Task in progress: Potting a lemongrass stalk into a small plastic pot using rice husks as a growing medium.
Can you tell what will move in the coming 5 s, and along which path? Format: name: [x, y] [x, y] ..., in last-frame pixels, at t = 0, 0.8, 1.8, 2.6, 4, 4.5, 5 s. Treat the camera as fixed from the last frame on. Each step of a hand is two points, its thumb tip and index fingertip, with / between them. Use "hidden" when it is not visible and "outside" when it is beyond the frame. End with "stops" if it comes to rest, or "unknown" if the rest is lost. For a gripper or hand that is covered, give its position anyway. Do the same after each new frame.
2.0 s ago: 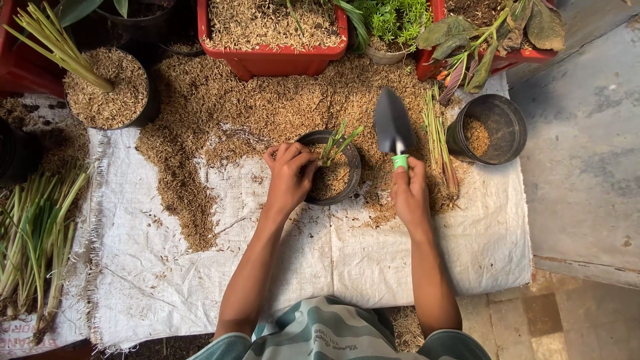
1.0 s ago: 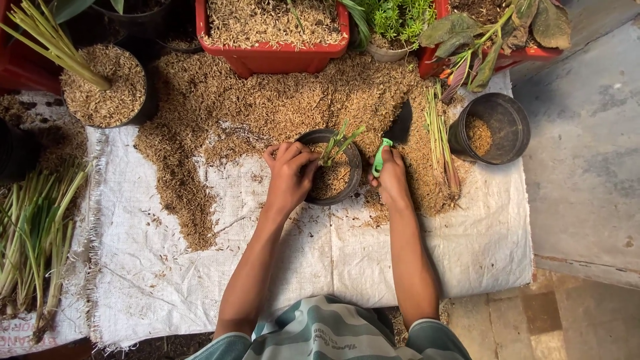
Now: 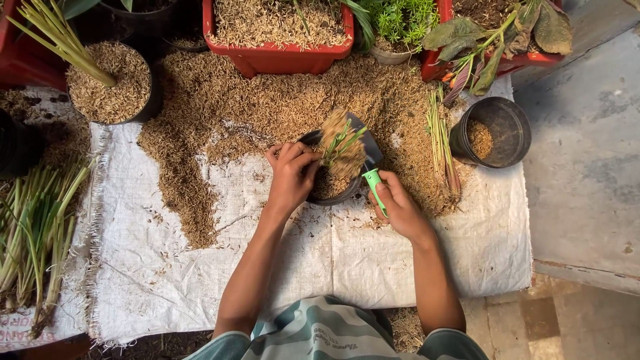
garden trowel with green handle: [367, 166] [397, 134] [392, 137] [373, 157] [344, 120] [363, 124] [395, 150]
right hand: [381, 186]/[371, 176] [398, 162]/[402, 153] [385, 147]/[381, 144] [382, 181]/[372, 167] [342, 136]/[339, 132] [354, 115]/[353, 137] [390, 143]/[379, 164]

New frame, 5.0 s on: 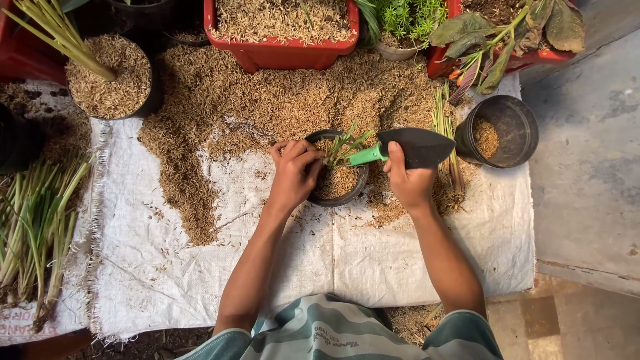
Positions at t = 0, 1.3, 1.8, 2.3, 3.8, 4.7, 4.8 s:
garden trowel with green handle: [400, 149] [386, 165] [390, 145] [369, 133] [359, 160] [385, 138] [395, 129]
small black plastic pot with lemongrass stalk: [334, 168] [334, 168] [334, 168] [335, 167] [293, 173] [323, 164] [324, 164]
left hand: [321, 164]/[324, 160] [329, 167]/[330, 163] [307, 175]/[295, 137] [331, 194]/[297, 159] [264, 182]/[258, 148] [295, 168]/[294, 138] [296, 167]/[295, 137]
right hand: [394, 141]/[383, 163] [382, 162]/[374, 164] [384, 136]/[378, 145] [363, 129]/[361, 131] [375, 172]/[371, 162] [400, 157]/[401, 150] [410, 151]/[408, 149]

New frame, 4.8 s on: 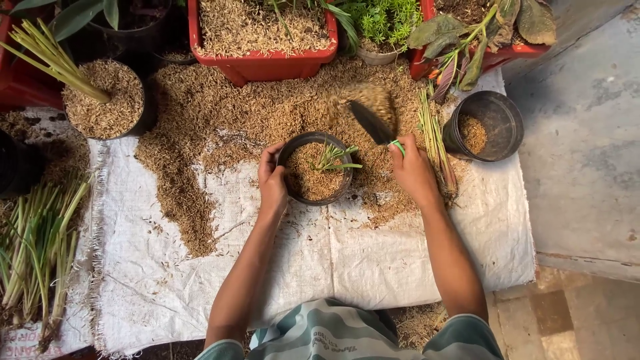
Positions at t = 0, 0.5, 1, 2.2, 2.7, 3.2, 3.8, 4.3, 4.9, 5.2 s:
garden trowel with green handle: [381, 131] [408, 139] [390, 161] [373, 147] [349, 141] [361, 140] [410, 138] [385, 142] [380, 139] [362, 146]
left hand: [288, 175]/[285, 146] [295, 175]/[287, 146] [298, 171]/[276, 142] [287, 145]/[283, 132] [277, 162]/[271, 150] [294, 180]/[282, 158] [281, 152]/[284, 133] [282, 151]/[285, 134] [279, 161]/[282, 143] [280, 150]/[288, 136]
right hand: [397, 152]/[395, 149] [404, 164]/[409, 152] [378, 173]/[384, 166] [382, 160]/[381, 154] [364, 165]/[366, 154] [373, 162]/[372, 156] [405, 164]/[409, 158] [381, 154]/[378, 151] [385, 153]/[381, 151] [376, 162]/[369, 158]

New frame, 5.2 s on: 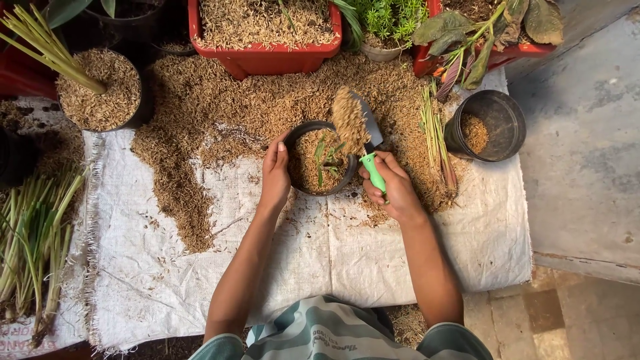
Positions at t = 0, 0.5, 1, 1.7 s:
garden trowel with green handle: [364, 143] [382, 130] [373, 130] [407, 143]
right hand: [378, 160]/[370, 155] [380, 157]/[382, 151] [386, 150]/[386, 147] [402, 166]/[404, 161]

